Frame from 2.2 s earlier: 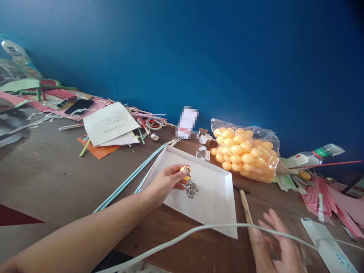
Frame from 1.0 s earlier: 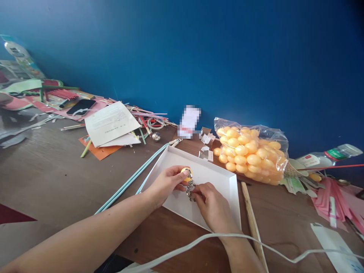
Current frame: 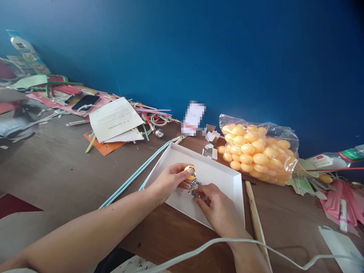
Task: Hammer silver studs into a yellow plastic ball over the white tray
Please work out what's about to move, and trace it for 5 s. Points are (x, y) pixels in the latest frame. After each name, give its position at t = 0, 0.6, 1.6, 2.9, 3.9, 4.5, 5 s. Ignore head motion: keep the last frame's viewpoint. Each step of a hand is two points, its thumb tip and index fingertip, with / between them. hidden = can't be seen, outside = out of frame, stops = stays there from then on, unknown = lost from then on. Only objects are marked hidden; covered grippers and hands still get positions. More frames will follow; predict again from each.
yellow plastic ball with silver studs: (191, 173) (192, 174) (194, 177) (194, 177) (197, 180) stops
small silver stud: hidden (200, 187) (209, 186) (208, 187) (201, 186) stops
left hand: (196, 168)/(195, 170) (197, 170)/(197, 171) (199, 173)/(198, 175) (199, 172)/(198, 171) (202, 177)/(202, 174) stops
right hand: (199, 197)/(196, 195) (205, 185)/(203, 189) (214, 185)/(211, 182) (212, 187)/(209, 188) (203, 188)/(204, 188) stops

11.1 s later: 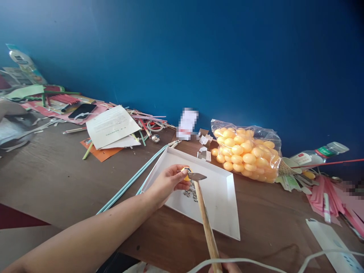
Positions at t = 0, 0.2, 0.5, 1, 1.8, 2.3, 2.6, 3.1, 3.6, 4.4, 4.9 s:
hammer with wooden handle: hidden hidden hidden (268, 229) (256, 217) stops
small silver stud: hidden hidden hidden hidden hidden hidden (189, 181) (196, 181) stops
left hand: (189, 169)/(190, 170) (190, 169)/(190, 169) (190, 169)/(191, 170) (189, 171)/(189, 170) (189, 170)/(188, 170) (188, 168)/(188, 169) (189, 167)/(188, 168) (189, 167)/(189, 169) (190, 170)/(192, 170) (192, 173)/(195, 169) (194, 175)/(195, 172)

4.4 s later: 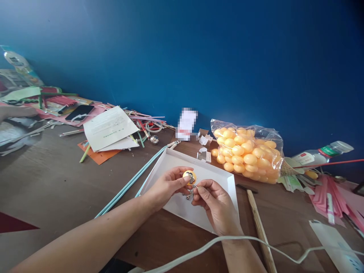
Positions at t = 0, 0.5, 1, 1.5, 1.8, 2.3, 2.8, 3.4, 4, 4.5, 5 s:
left hand: (191, 176)/(194, 171) (193, 178)/(194, 174) (194, 178)/(195, 174) (194, 179)/(195, 174) (194, 179)/(195, 174) (194, 179)/(196, 175) (194, 180)/(196, 177) stops

